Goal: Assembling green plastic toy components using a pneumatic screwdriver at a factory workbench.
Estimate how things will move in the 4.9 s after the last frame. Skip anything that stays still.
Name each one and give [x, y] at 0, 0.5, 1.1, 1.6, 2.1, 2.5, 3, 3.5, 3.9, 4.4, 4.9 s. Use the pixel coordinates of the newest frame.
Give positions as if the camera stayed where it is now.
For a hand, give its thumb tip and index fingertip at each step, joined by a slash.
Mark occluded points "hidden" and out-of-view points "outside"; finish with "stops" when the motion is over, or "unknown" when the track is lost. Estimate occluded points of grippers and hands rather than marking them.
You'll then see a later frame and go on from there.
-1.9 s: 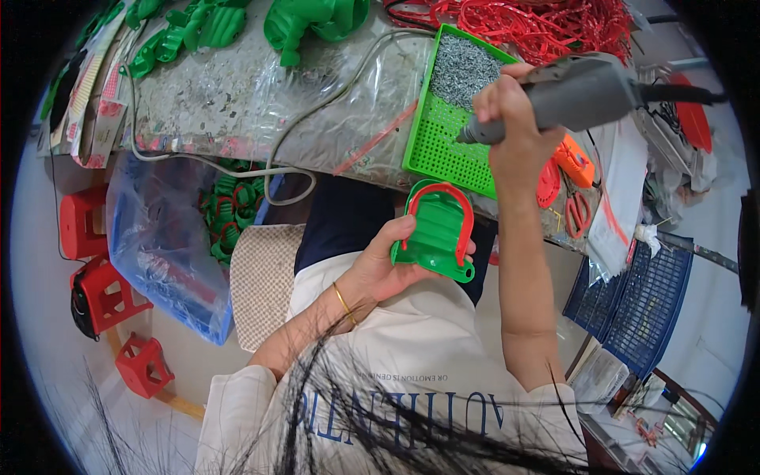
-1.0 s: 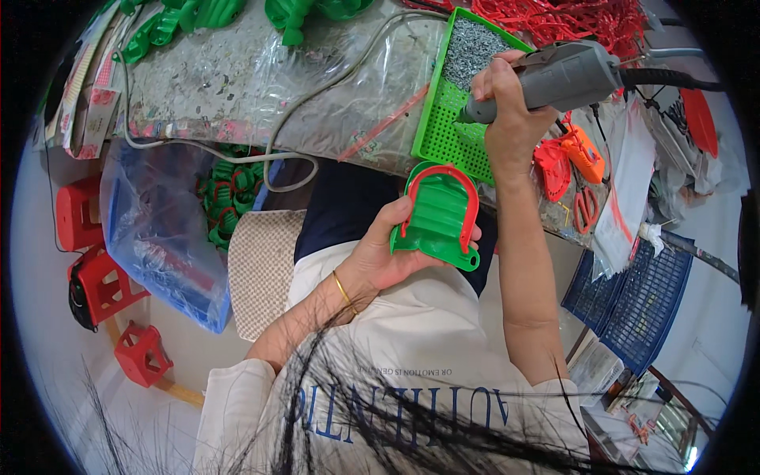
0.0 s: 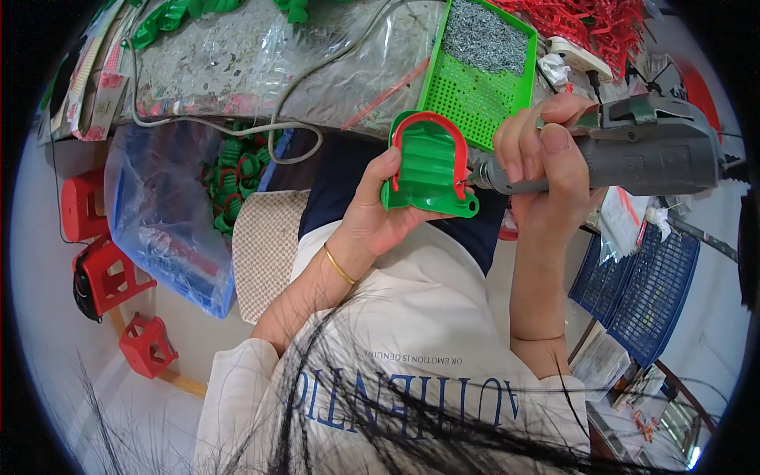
gray powered screwdriver: [617, 154] [619, 175] [565, 62] [552, 60] [604, 85] [587, 119] [587, 133] [610, 128] [628, 91] [622, 40] outside
green toy jaw with red teeth: [429, 166] [426, 160] [428, 174] [427, 173] [426, 172] [429, 182] [428, 190] [424, 196] [270, 200] hidden hidden
green plastic toy jaw: [293, 6] [293, 6] [293, 6] [293, 6] [293, 6] [293, 6] [293, 6] [293, 6] [293, 6] [293, 6] outside
left hand: [390, 140]/[445, 140] [382, 134]/[442, 135] [392, 148]/[452, 159] [387, 142]/[449, 154] [383, 136]/[450, 145] [389, 140]/[443, 142] [394, 145]/[442, 146] [404, 145]/[448, 149] [231, 190]/[283, 169] [260, 160]/[262, 134] [291, 29]/[279, 18]
right hand: [552, 129]/[544, 104] [549, 146]/[540, 113] [509, 35]/[514, 28] [497, 37]/[502, 34] [540, 37]/[535, 20] [477, 89]/[463, 58] [458, 126]/[449, 92] [528, 187]/[487, 108] [675, 113]/[629, 29] [577, 32]/outside [611, 123]/[621, 87]

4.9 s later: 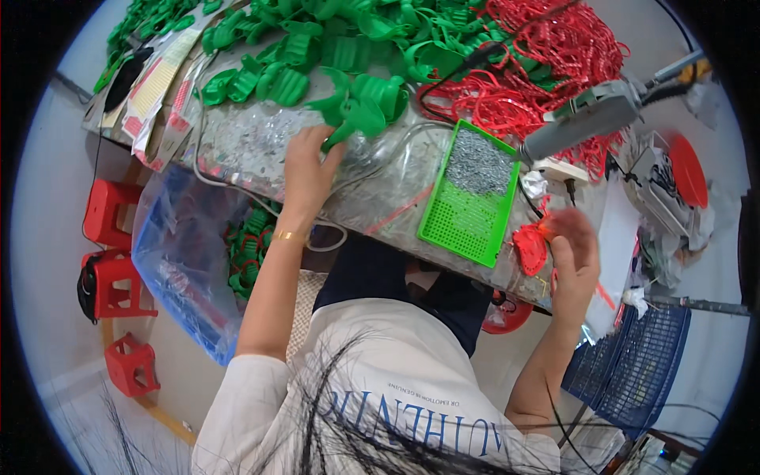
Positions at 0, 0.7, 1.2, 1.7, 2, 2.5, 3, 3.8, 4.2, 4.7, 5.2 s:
green plastic toy jaw: [356, 115] [473, 253] [463, 253] [458, 256] [469, 261] [492, 263] [495, 258] [492, 256] [487, 259] [481, 260] [462, 271]
red U-shaped teeth strip: hidden hidden hidden hidden hidden [488, 230] [487, 228] [488, 240] [484, 241] [480, 237] [465, 241]
left hand: [340, 147]/[333, 134] [431, 235]/[451, 218] [416, 226]/[455, 230] [422, 236]/[462, 247] [437, 240]/[473, 252] [455, 237]/[480, 245] [465, 247]/[480, 238] [469, 263]/[469, 218] [471, 268]/[469, 220] [478, 277]/[471, 223] [437, 256]/[473, 263]
right hand: [557, 237]/[571, 205] [474, 274]/[477, 251] [576, 157]/[579, 152] [583, 139]/[585, 134] [609, 138]/[611, 129] [496, 233]/[497, 223] [509, 263]/[510, 253] [497, 253]/[498, 250] [495, 252]/[495, 249] [493, 254]/[495, 252] [578, 202]/[590, 184]

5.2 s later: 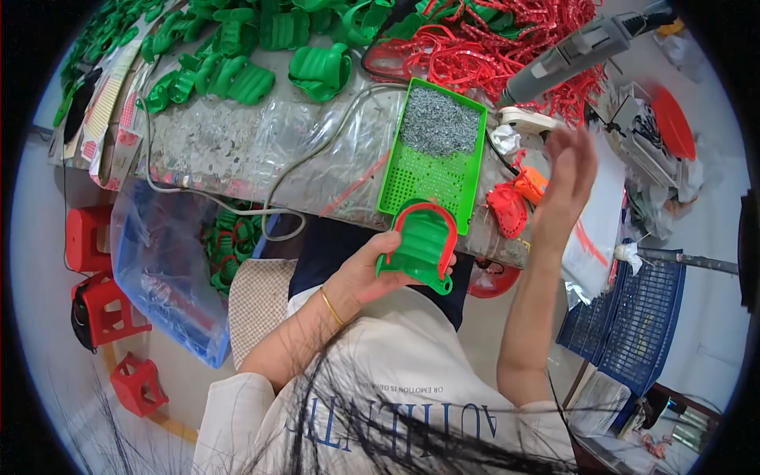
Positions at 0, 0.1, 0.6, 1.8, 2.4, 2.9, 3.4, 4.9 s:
gray powered screwdriver: [570, 57] [569, 65] [576, 134] [484, 144] [517, 184] [519, 210] [501, 137] [528, 214]
green plastic toy jaw: [419, 246] [417, 250] [414, 255] hidden [407, 254] [408, 259] [405, 258] [388, 238]
red U-shaped teeth strip: [426, 208] [424, 213] [420, 219] hidden [412, 219] [412, 222] [411, 222] [388, 200]
right hand: [554, 150]/[566, 128] [561, 93]/[566, 59] [516, 127]/[515, 110] [438, 137]/[444, 130] [453, 167]/[461, 154] [454, 181]/[458, 173] [451, 128]/[459, 116] [461, 195]/[461, 185]

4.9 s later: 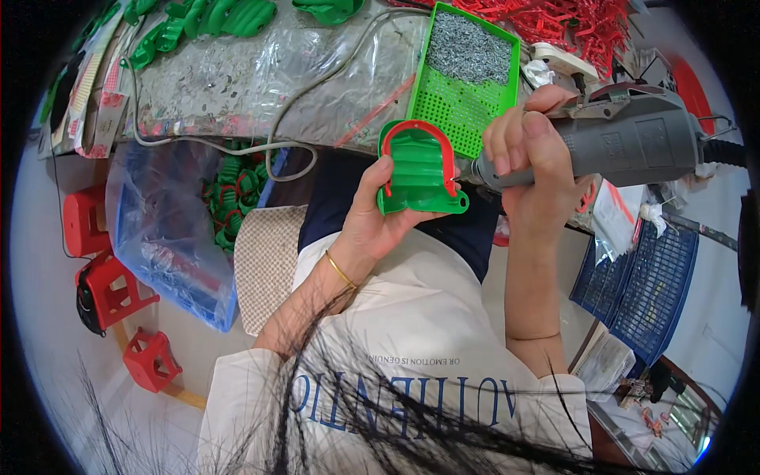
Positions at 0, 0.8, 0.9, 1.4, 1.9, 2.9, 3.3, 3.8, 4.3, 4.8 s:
gray powered screwdriver: [600, 145] [602, 184] [600, 183] [548, 74] [532, 72] [576, 125] [583, 132] [642, 159] [611, 92] [567, 24]
green plastic toy jaw: [419, 171] [422, 173] [422, 170] [450, 194] [444, 191] [440, 194] [442, 201] [416, 186] hidden hidden
red U-shaped teeth strip: [418, 126] [422, 126] [422, 125] [458, 151] [450, 147] [431, 145] [430, 149] [435, 150] hidden hidden
green plastic toy jaw: [327, 6] [327, 6] [327, 6] [327, 6] [327, 6] [327, 6] [327, 6] [327, 6] [327, 6] outside
left hand: [383, 152]/[434, 146] [383, 149]/[433, 145] [385, 149]/[432, 146] [423, 165]/[471, 179] [415, 157]/[465, 172] [410, 148]/[454, 152] [414, 151]/[458, 155] [380, 150]/[415, 147] [212, 194]/[197, 191] [317, 5]/outside
right hand: [529, 110]/[525, 101] [529, 143]/[531, 127] [533, 152]/[534, 128] [507, 51]/[514, 42] [483, 50]/[490, 45] [473, 106]/[471, 87] [473, 117]/[469, 97] [620, 202]/[603, 125] [600, 53]/[571, 7] [633, 80]/[635, 50]

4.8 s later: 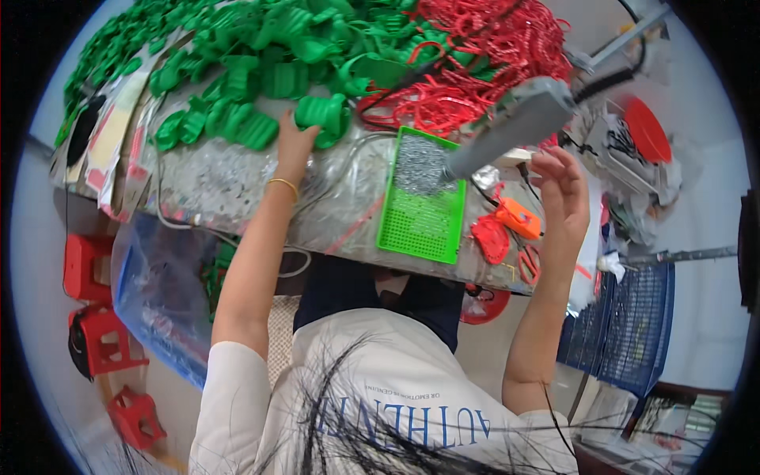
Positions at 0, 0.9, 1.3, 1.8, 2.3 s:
green plastic toy jaw: [319, 114] [283, 166] [333, 221] [364, 238] [441, 249]
red U-shaped teeth strip: hidden hidden hidden [547, 153] [457, 216]
left hand: [316, 123]/[290, 109] [275, 190]/[295, 175] [301, 213]/[337, 205] [336, 219]/[375, 211] [419, 235]/[439, 235]
right hand: [543, 180]/[550, 150] [482, 136]/[490, 127] [493, 128]/[494, 121] [559, 181]/[559, 171] [441, 261]/[450, 245]

